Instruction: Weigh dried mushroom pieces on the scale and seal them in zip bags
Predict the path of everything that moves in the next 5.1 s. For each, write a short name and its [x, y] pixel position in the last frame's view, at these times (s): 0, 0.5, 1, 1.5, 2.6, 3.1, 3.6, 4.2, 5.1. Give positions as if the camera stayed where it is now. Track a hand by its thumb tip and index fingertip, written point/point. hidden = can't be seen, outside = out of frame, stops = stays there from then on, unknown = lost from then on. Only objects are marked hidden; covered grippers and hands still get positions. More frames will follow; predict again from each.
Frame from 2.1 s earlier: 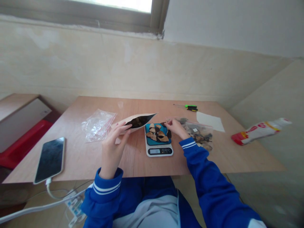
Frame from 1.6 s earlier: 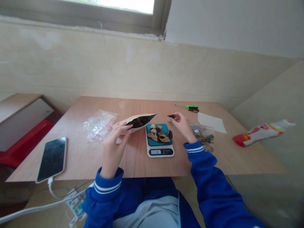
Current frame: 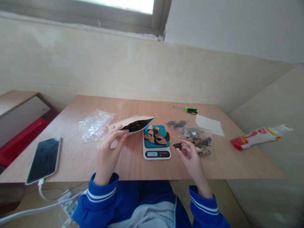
brown paper pouch with red label: [132, 125] [132, 125] [132, 124] [132, 124] [131, 125] [125, 106] stops
clear zip bag with red seal: hidden hidden hidden hidden hidden hidden [95, 125] [95, 124] [124, 134]
dark dried mushroom piece: [178, 146] [168, 127] [163, 128] stops
left hand: [126, 136]/[129, 134] [125, 137]/[128, 134] [125, 137]/[128, 133] [125, 136]/[128, 134] [126, 136]/[129, 134] [112, 95]/[114, 88] [100, 130]/[99, 128] [98, 141]/[96, 139] [121, 140]/[118, 145]
right hand: [176, 149]/[180, 142] [169, 130]/[169, 125] [163, 129]/[162, 126] [173, 143]/[170, 140] [173, 155]/[167, 153] [178, 155]/[171, 152] [177, 155]/[172, 153] [157, 154]/[152, 146] [157, 143]/[157, 133]

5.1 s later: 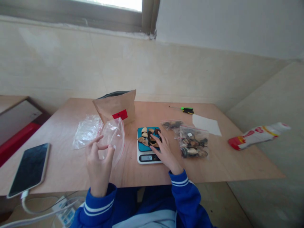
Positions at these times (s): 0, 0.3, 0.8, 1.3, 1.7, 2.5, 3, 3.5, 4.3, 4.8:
clear zip bag with red seal: [113, 139] [120, 143] [129, 142] [125, 143] [116, 143] [124, 143] [126, 142] [121, 139] [120, 142] [120, 142]
handful of brown dried mushroom pieces: [149, 140] [150, 140] [139, 138] [122, 144] [113, 146] [120, 143] hidden hidden hidden hidden
handful of pale dried mushroom pieces: [147, 132] [147, 132] [147, 132] [147, 132] [145, 133] [131, 133] [126, 138] [118, 136] [118, 140] [119, 140]
left hand: [110, 145]/[107, 151] [120, 144]/[120, 142] [127, 141]/[125, 145] [113, 141]/[111, 146] [103, 142]/[100, 147] [117, 138]/[115, 144] [118, 138]/[117, 143] [109, 139]/[108, 143] stops
right hand: [152, 145]/[151, 136] [154, 143]/[152, 139] [140, 137]/[136, 134] [139, 140]/[131, 134] [139, 139]/[139, 130] [130, 134]/[129, 126] [134, 125]/[129, 125] [140, 124]/[131, 127] [156, 128]/[156, 128] [157, 129]/[155, 128]

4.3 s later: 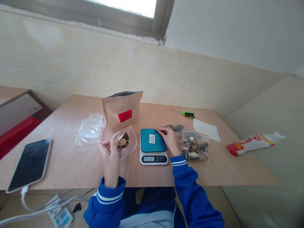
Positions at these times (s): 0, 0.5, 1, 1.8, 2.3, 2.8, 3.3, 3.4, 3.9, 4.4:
clear zip bag with red seal: [125, 141] [126, 142] [130, 143] [137, 152] [153, 153] [148, 152] [150, 156] stops
dark dried mushroom piece: [162, 132] [162, 132] [144, 128] hidden hidden hidden hidden hidden hidden hidden
left hand: [113, 138]/[110, 143] [115, 138]/[112, 143] [120, 138]/[117, 143] [117, 139]/[127, 142] [136, 146]/[137, 146] [130, 147]/[130, 143] [131, 148]/[128, 150] [130, 148]/[128, 150] [143, 152]/[145, 152] [144, 153]/[144, 151]
right hand: [159, 130]/[158, 130] [159, 131]/[158, 130] [147, 130]/[146, 128] [154, 142]/[156, 144] [172, 146]/[173, 148] [166, 143]/[164, 143] [172, 150]/[168, 152] [173, 150]/[168, 153] [158, 154]/[158, 141] [153, 149]/[152, 153]

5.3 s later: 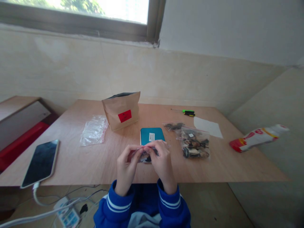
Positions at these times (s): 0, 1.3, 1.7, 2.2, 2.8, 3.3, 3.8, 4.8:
clear zip bag with red seal: [145, 155] [137, 158] [137, 158] [136, 157] [137, 158] [136, 156] [140, 154] [183, 129]
left hand: [142, 150]/[142, 149] [130, 149]/[129, 150] [127, 148]/[126, 150] [122, 146]/[122, 148] [124, 149]/[123, 150] [115, 146]/[117, 149] [118, 144]/[119, 145] [112, 141]/[118, 141]
right hand: [145, 146]/[146, 150] [149, 146]/[145, 152] [144, 151]/[143, 148] [149, 147]/[147, 151] [147, 149]/[147, 152] [152, 150]/[151, 151] [156, 156]/[147, 149] [200, 119]/[205, 118]

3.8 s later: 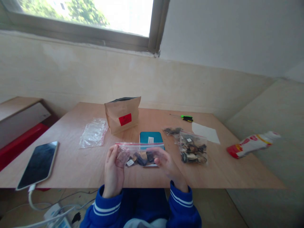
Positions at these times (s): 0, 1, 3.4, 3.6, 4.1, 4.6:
brown paper pouch with red label: [123, 115] [123, 115] [125, 134] [125, 134] [128, 132] [127, 132]
clear zip bag with red seal: [140, 156] [182, 134] stops
left hand: [118, 146]/[119, 148] [112, 143]/[118, 143] [130, 147]/[133, 144] [129, 146]/[127, 141] [129, 147]/[130, 142] [124, 146]/[127, 140]
right hand: [155, 158]/[147, 152] [198, 125]/[202, 123] [130, 142]/[120, 144] [137, 144]/[129, 146] [141, 146]/[134, 147] [140, 146]/[136, 144]

